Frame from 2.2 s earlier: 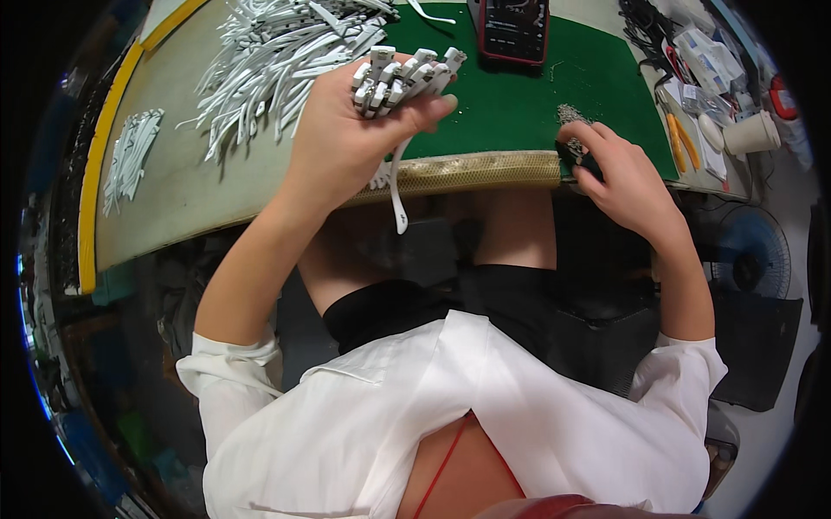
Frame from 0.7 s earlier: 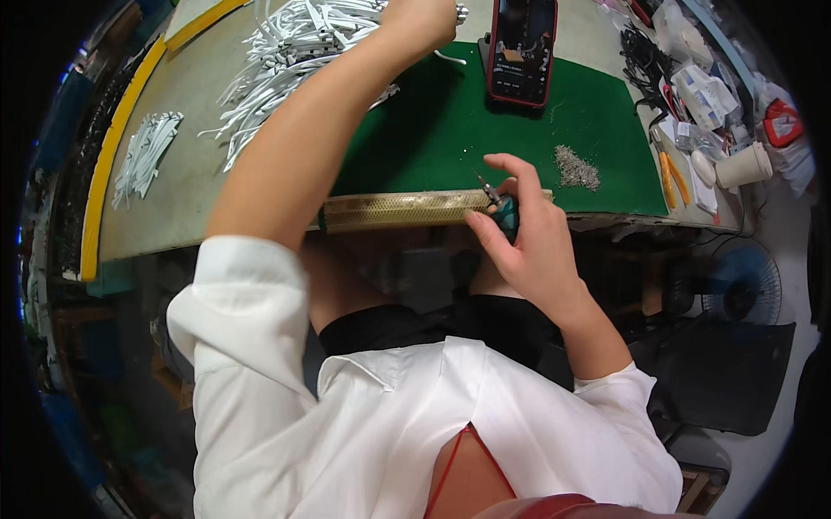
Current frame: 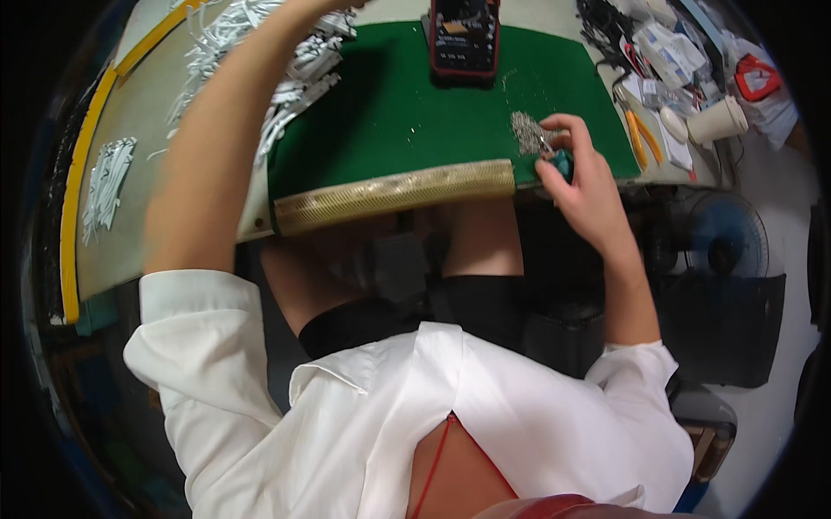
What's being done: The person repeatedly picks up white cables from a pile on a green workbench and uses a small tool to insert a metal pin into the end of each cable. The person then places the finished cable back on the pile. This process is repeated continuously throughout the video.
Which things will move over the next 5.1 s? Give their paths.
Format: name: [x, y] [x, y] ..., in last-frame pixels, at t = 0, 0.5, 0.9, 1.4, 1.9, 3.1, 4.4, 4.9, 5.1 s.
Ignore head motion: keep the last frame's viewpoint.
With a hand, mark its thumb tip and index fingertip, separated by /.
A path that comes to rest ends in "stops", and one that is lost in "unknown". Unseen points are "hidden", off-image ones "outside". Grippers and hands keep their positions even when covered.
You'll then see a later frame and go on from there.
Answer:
small teal-handled screwdriver: [558, 161] [548, 174] [549, 174] [544, 166] [544, 163] [533, 161] [449, 193] [436, 179] [464, 186]
thick bundle of white plastic strips: [340, 13] [346, 77] [344, 112] [333, 118] [329, 138] [338, 139] [383, 167] [393, 164] [276, 69]
left hand: outside [399, 117]/[374, 84] [390, 126]/[386, 108] [375, 137]/[381, 105] [370, 150]/[364, 126] [377, 157]/[367, 140] [388, 158]/[392, 131] [364, 166]/[380, 135] [261, 84]/[276, 44]
right hand: [544, 165]/[550, 128] [542, 183]/[533, 158] [544, 177]/[537, 154] [538, 172]/[529, 150] [536, 170]/[523, 144] [532, 168]/[520, 144] [434, 177]/[415, 139] [406, 188]/[432, 123] [432, 195]/[453, 132]

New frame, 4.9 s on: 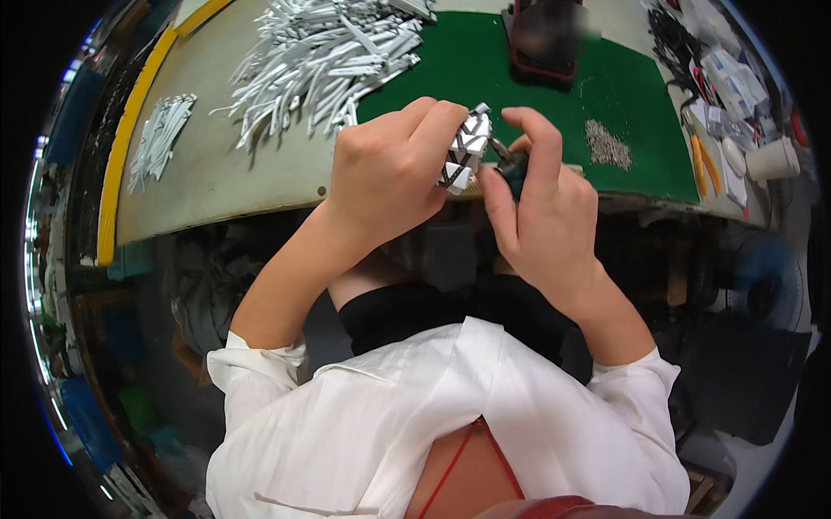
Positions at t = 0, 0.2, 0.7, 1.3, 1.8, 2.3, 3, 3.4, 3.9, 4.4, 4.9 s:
small teal-handled screwdriver: [512, 169] [536, 181] [613, 184] [622, 184] [620, 185] [618, 186] [618, 182] [608, 172] [556, 185] [535, 186] [521, 178]
thick bundle of white plastic strips: [467, 148] [350, 37] [377, 19] [428, 42] [441, 61] [441, 73] [436, 77] [439, 90] [475, 166] [454, 170] [459, 165]
left hand: [437, 146]/[458, 117] [332, 51]/[352, 13] [352, 32]/[354, 21] [442, 78]/[453, 58] [462, 93]/[475, 57] [474, 99]/[476, 78] [470, 97]/[473, 74] [468, 117]/[468, 89] [480, 148]/[503, 112] [483, 151]/[483, 109] [470, 150]/[470, 109]
right hand: [479, 174]/[513, 111] [502, 185]/[530, 124] [587, 177]/[607, 138] [614, 189]/[607, 161] [613, 191]/[603, 165] [611, 189]/[602, 166] [611, 183]/[606, 161] [605, 181]/[598, 153] [552, 186]/[518, 132] [533, 191]/[499, 130] [490, 173]/[520, 117]

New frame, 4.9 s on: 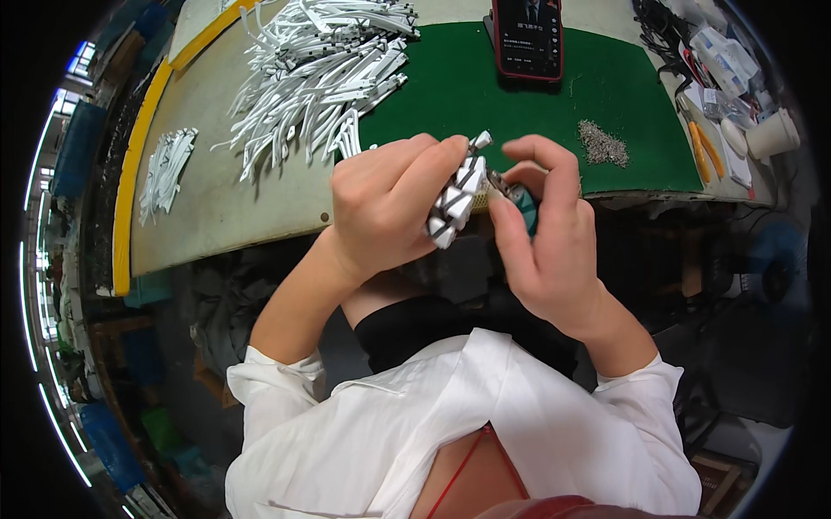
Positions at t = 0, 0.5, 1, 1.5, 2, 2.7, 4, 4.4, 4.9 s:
small teal-handled screwdriver: [518, 202] [547, 214] [555, 203] [572, 196] [587, 217] [599, 218] [617, 181] [620, 185] [614, 179]
thick bundle of white plastic strips: [458, 195] [187, 149] [173, 147] [141, 194] hidden hidden hidden hidden hidden
left hand: [468, 178]/[463, 140] [211, 148]/[186, 149] [207, 127]/[181, 124] [162, 123]/[145, 119] [384, 71]/[356, 44] [398, 124]/[397, 66] [470, 175]/[474, 151] stops
right hand: [489, 200]/[513, 143] [524, 218]/[528, 165] [531, 207]/[533, 159] [551, 206]/[552, 152] [565, 224]/[567, 174] [577, 224]/[581, 180] [608, 187]/[601, 161] [612, 192]/[603, 166] [606, 184]/[600, 160]

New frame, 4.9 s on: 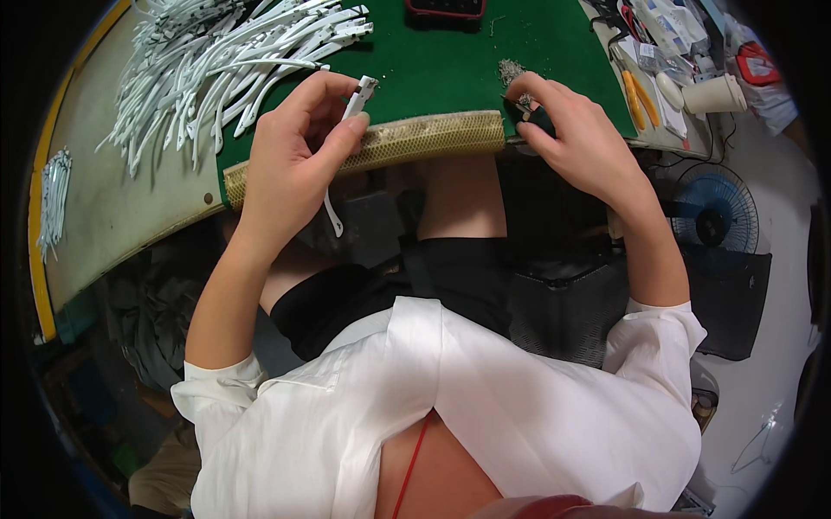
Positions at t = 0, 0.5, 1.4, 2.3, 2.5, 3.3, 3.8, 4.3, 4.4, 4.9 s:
small teal-handled screwdriver: [538, 117] [513, 108] [415, 133] [540, 119] [535, 116] [439, 127] [420, 124] [535, 117] [549, 118] [543, 119]
thin bundle of white plastic strips: [355, 109] [386, 93] [382, 85] [277, 37] [314, 62] [374, 131] [379, 135] [347, 19] [351, 16] [328, 1]
left hand: [364, 120]/[365, 96] [392, 105]/[385, 95] [358, 110]/[360, 99] [264, 56]/outside [298, 82]/[328, 27] [345, 129]/[369, 85] [346, 120]/[362, 88] [324, 16]/[322, 13] [328, 15]/[324, 15] [311, 25]/outside
right hand: [529, 122]/[520, 97] [493, 124]/[471, 84] [392, 146]/[414, 84] [530, 123]/[520, 98] [525, 119]/[515, 94] [429, 136]/[403, 81] [397, 133]/[412, 71] [520, 119]/[527, 75] [536, 121]/[533, 86] [535, 124]/[523, 97]

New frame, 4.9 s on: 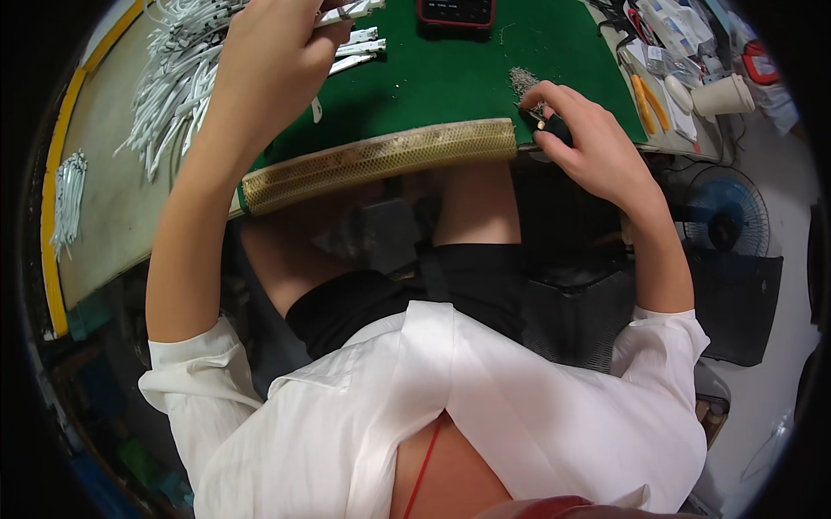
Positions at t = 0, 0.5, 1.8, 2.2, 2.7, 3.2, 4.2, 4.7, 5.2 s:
small teal-handled screwdriver: [553, 126] [546, 120] [537, 129] [563, 129] [554, 123] [542, 113] [441, 121] [548, 127] [553, 119]
thin bundle of white plastic strips: [340, 13] [369, 87] [335, 60] [332, 61] [325, 37] [375, 91] [400, 117] [307, 51] [262, 12]
left hand: [324, 37]/outside [357, 93]/[372, 62] [320, 74]/[312, 67] [325, 79]/[317, 65] [325, 58]/[333, 33] [369, 96]/[384, 58] [354, 127]/[385, 81] [302, 50]/[282, 45] [282, 15]/outside
right hand: [546, 131]/[534, 104] [541, 126]/[526, 97] [516, 131]/[530, 80] [553, 135]/[545, 107] [544, 129]/[532, 103] [526, 125]/[505, 94] [414, 126]/[435, 75] [531, 128]/[541, 84] [541, 123]/[535, 98]

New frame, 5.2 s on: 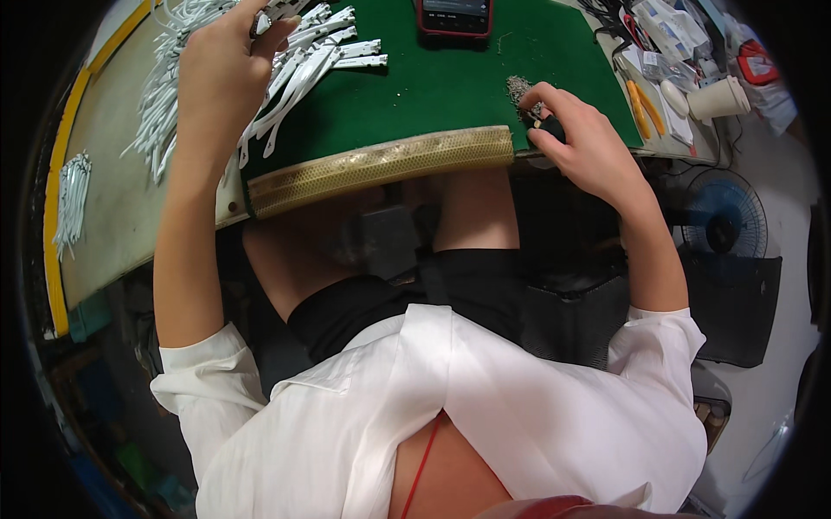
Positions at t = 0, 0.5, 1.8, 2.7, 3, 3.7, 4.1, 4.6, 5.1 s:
small teal-handled screwdriver: [549, 126] [538, 119] [528, 109] [445, 135] [441, 137] [547, 124] [543, 121] [535, 115] [521, 107]
thin bundle of white plastic strips: [267, 21] [303, 27] [377, 116] [396, 143] [362, 68] [283, 37] [277, 29] [326, 47] [361, 71]
left hand: [287, 24]/[285, 3] [319, 50]/[318, 21] [369, 113]/[378, 77] [367, 139]/[389, 97] [335, 98]/[332, 76] [298, 52]/[283, 41] [301, 51]/[303, 8] [353, 64]/[353, 38] [369, 97]/[373, 62]
right hand: [538, 130]/[532, 105] [530, 125]/[522, 102] [515, 118]/[499, 86] [433, 133]/[437, 99] [418, 155]/[437, 85] [536, 129]/[531, 103] [536, 124]/[531, 100] [530, 117]/[523, 95] [508, 117]/[490, 87]

